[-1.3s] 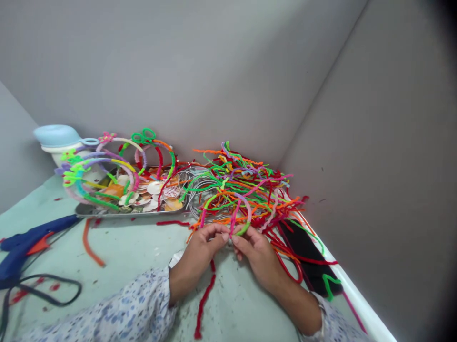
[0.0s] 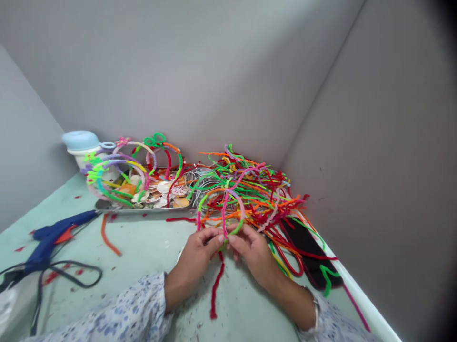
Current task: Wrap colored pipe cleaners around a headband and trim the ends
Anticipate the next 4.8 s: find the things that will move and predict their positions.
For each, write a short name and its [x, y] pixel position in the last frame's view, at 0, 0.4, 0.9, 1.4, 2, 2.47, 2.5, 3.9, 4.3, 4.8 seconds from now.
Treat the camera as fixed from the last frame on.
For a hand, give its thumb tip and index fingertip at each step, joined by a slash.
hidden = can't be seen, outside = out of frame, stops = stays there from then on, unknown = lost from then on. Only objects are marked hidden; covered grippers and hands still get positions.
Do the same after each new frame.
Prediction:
pink pipe cleaner: [226, 199] [221, 200] [222, 202] [225, 199] [228, 200] [229, 203] [229, 203] [230, 202] [230, 204] [231, 207]
left hand: [230, 235]/[233, 237] [224, 235]/[226, 244] [224, 233]/[225, 242] [224, 235]/[225, 233] [224, 236]/[223, 239] [227, 238]/[227, 236] stops
right hand: [230, 235]/[229, 232] [224, 233]/[225, 236] [225, 234]/[226, 235] [226, 238]/[224, 236] [231, 237]/[230, 238] [230, 234]/[229, 235] [231, 234]/[229, 235] [228, 233]/[224, 235] [228, 232]/[226, 239] [230, 230]/[228, 241]

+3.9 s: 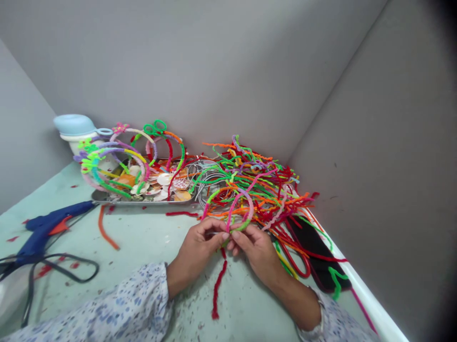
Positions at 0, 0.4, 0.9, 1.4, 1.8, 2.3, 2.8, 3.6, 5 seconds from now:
multicolored pipe-cleaner-wrapped headband: [229, 196] [229, 197] [228, 199] [226, 197] [231, 196] [240, 182] [227, 154] [250, 185] [237, 261]
pink pipe cleaner: [236, 198] [236, 200] [237, 203] [240, 205] [239, 204] [251, 216] [235, 197] [302, 289] [245, 279]
short lime green pipe cleaner piece: [242, 226] [243, 226] [244, 224] [244, 226] [245, 225] [229, 245] [226, 256] [238, 267] hidden
left hand: [232, 234]/[232, 234] [231, 235]/[232, 237] [230, 235]/[232, 236] [225, 238]/[233, 243] [228, 235]/[232, 235] [224, 220]/[215, 203] [226, 205]/[233, 200] [249, 185]/[257, 189] [247, 229]/[244, 237]
right hand: [233, 230]/[229, 232] [234, 229]/[230, 237] [236, 228]/[233, 239] [237, 231]/[234, 241] [239, 230]/[233, 233] [249, 222]/[247, 224] [243, 236]/[236, 245] [390, 302]/[287, 211] [260, 241]/[248, 233]

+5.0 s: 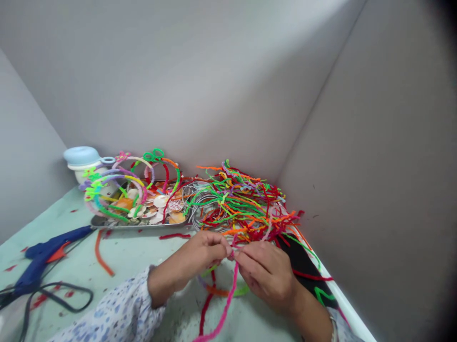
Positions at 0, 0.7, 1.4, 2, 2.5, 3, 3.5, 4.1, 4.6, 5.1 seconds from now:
multicolored pipe-cleaner-wrapped headband: [221, 285] [226, 275] [235, 264] [236, 264] [238, 266] [237, 267] [239, 270] [239, 261] [234, 255] [231, 237]
pink pipe cleaner: [228, 302] [227, 305] [186, 282] [195, 293] [215, 179] [216, 187] [203, 199] [207, 206] [212, 202] [210, 206]
left hand: [232, 252]/[229, 261] [234, 252]/[233, 258] [235, 251]/[235, 260] [237, 255]/[234, 265] [237, 263]/[236, 272] [236, 272]/[240, 280] [239, 275]/[247, 281] [242, 274]/[249, 277] [242, 271]/[247, 270] [240, 271]/[247, 276]
right hand: [244, 263]/[232, 257] [243, 257]/[233, 257] [236, 250]/[233, 251] [242, 253]/[236, 256] [241, 244]/[240, 254] [241, 248]/[243, 258] [239, 251]/[244, 261] [238, 253]/[243, 262] [238, 245]/[241, 256] [238, 247]/[244, 258]

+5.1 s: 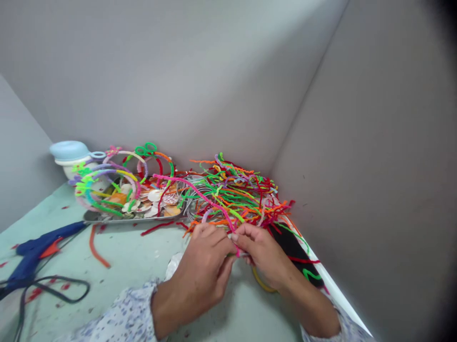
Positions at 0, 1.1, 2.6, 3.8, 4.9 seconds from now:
multicolored pipe-cleaner-wrapped headband: [224, 226] [233, 210] [223, 234] [228, 230] [222, 221]
pink pipe cleaner: [204, 198] [217, 189] [228, 238] [227, 235] [225, 244]
left hand: [233, 256]/[239, 260] [230, 250]/[238, 253] [229, 235]/[233, 238] [225, 233]/[229, 239] [218, 224]/[222, 226]
right hand: [231, 235]/[237, 245] [230, 243]/[231, 246] [239, 225]/[228, 244] [230, 235]/[229, 248] [228, 244]/[226, 254]

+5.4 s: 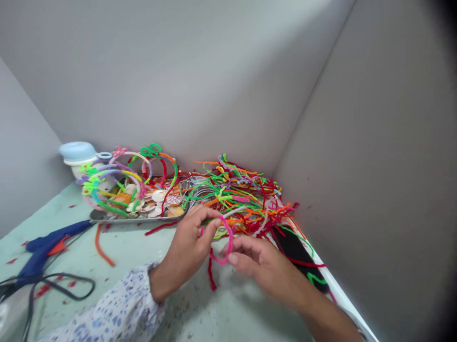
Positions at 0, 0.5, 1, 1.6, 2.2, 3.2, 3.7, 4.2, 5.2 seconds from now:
multicolored pipe-cleaner-wrapped headband: [225, 215] [227, 222] [223, 234] [222, 234] [224, 236] [226, 230] [228, 229] [229, 237] [228, 235]
pink pipe cleaner: [228, 249] [225, 293] [227, 305] [222, 301] [242, 294] [244, 278] [218, 241] [225, 179] [228, 190]
left hand: [218, 219]/[223, 221] [224, 223]/[229, 227] [231, 233]/[234, 242] [229, 235]/[233, 241] [230, 236]/[233, 242] [230, 240]/[234, 243] [229, 242]/[232, 246] [228, 242]/[233, 246] [229, 245]/[232, 251]
right hand: [229, 254]/[225, 258] [246, 236]/[241, 230] [242, 242]/[233, 238] [242, 244]/[233, 238] [243, 244]/[234, 236] [236, 236]/[233, 239] [234, 238]/[234, 242] [235, 237]/[234, 244] [235, 243]/[234, 246]

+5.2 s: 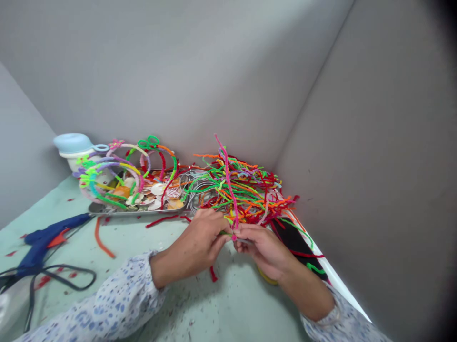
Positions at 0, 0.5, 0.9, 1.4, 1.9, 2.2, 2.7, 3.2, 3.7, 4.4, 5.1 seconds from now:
multicolored pipe-cleaner-wrapped headband: [228, 226] [230, 217] [230, 207] [224, 209] [224, 209] [220, 207] [218, 214] [216, 211] [218, 211] [218, 205] [218, 204]
pink pipe cleaner: [228, 182] [229, 180] [222, 189] [214, 191] [207, 194] [202, 185] [200, 198] [197, 199] [199, 201] [203, 196] [202, 190]
left hand: [230, 236]/[232, 242] [229, 236]/[234, 243] [224, 238]/[231, 242] [222, 244]/[225, 244] [222, 250]/[226, 252] [218, 243]/[222, 242] [216, 244]/[222, 242] [218, 248]/[224, 247] stops
right hand: [236, 234]/[234, 238] [237, 233]/[239, 237] [234, 236]/[239, 239] [228, 241]/[231, 244] [230, 247]/[235, 252] [232, 227]/[231, 239] [232, 243]/[225, 242] [235, 235]/[228, 241] [234, 243]/[226, 245] [235, 246]/[229, 248] [234, 248]/[231, 251]

